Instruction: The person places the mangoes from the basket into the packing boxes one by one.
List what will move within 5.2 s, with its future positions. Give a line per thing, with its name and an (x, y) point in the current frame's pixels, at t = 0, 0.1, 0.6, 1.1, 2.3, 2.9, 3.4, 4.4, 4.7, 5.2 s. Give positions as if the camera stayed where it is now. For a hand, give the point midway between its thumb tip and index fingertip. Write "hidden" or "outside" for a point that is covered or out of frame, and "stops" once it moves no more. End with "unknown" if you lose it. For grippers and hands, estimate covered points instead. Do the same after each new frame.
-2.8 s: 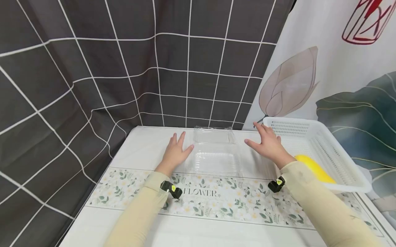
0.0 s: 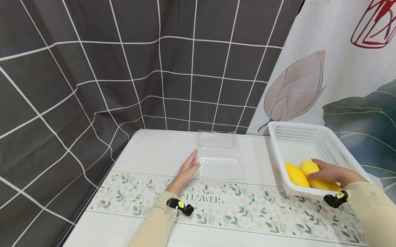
large yellow mango: (319, 176) (319, 176) hidden hidden (279, 148) (254, 147) (239, 149) (221, 161) (218, 163) (215, 166)

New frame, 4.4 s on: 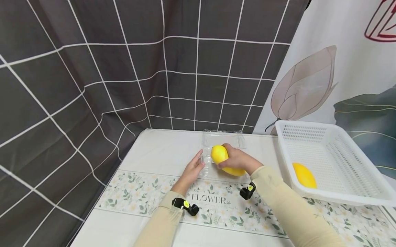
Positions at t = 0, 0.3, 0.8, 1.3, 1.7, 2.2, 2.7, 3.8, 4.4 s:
large yellow mango: (226, 161) (223, 163) (221, 166) (219, 166) (218, 165) (215, 164) (214, 164) (216, 166) (217, 166)
right hand: (222, 156) (220, 160) (218, 162) (217, 163) (216, 163) (215, 161) (214, 159) (220, 146) (267, 119)

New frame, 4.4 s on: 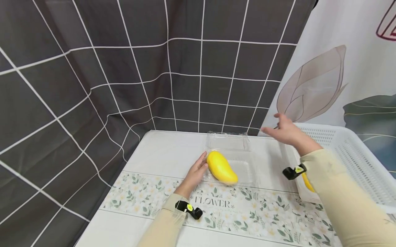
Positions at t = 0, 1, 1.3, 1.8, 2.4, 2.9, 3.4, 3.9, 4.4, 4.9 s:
small orange-yellow mango: (309, 182) (309, 182) (312, 181) (312, 180) (312, 178) (316, 164) (296, 149) (262, 149) (248, 156) (241, 160)
right hand: (272, 121) (311, 163) (308, 171) (308, 176) (307, 172) (310, 154) (288, 140) (258, 141) (243, 148) (237, 153)

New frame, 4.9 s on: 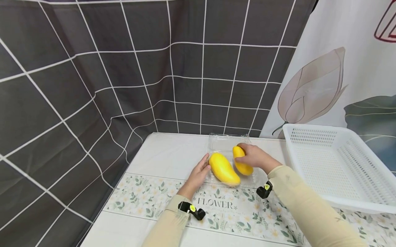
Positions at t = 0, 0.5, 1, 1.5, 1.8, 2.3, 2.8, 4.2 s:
small orange-yellow mango: (243, 161) (240, 164) (240, 165) (240, 168) (242, 168) (241, 168) (242, 171) (242, 171)
right hand: (239, 154) (236, 156) (237, 159) (236, 161) (236, 161) (240, 158) (258, 145) (257, 150)

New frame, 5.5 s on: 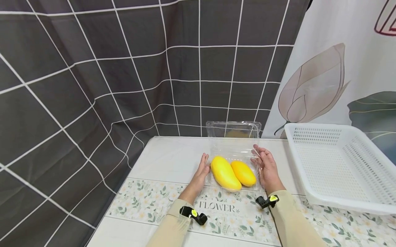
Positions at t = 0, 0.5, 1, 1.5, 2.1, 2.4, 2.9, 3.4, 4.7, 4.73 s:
large yellow mango: (225, 174) (225, 174) (225, 174) (225, 174) (225, 174) (225, 174) (225, 174) (225, 174) (219, 163) (219, 163)
small orange-yellow mango: (244, 174) (244, 174) (244, 174) (244, 174) (244, 174) (244, 174) (244, 174) (244, 174) (235, 161) (235, 160)
clear plastic clamshell box: (234, 162) (234, 164) (234, 167) (233, 168) (234, 169) (234, 170) (234, 172) (234, 172) (226, 160) (227, 159)
left hand: (209, 159) (204, 157) (204, 156) (204, 153) (204, 151) (206, 150) (210, 155) (215, 164) (209, 159) (209, 158)
right hand: (263, 150) (265, 153) (265, 155) (266, 155) (264, 150) (265, 148) (259, 154) (259, 165) (249, 159) (249, 158)

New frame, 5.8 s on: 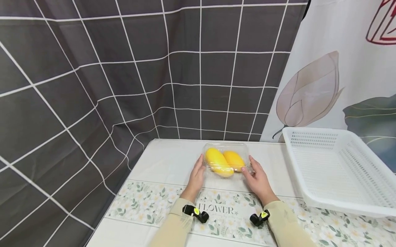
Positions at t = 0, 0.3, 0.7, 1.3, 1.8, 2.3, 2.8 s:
left hand: (204, 160) (204, 160) (204, 161) (203, 162) (208, 174) stops
right hand: (249, 162) (251, 162) (253, 162) (256, 167) (251, 177) stops

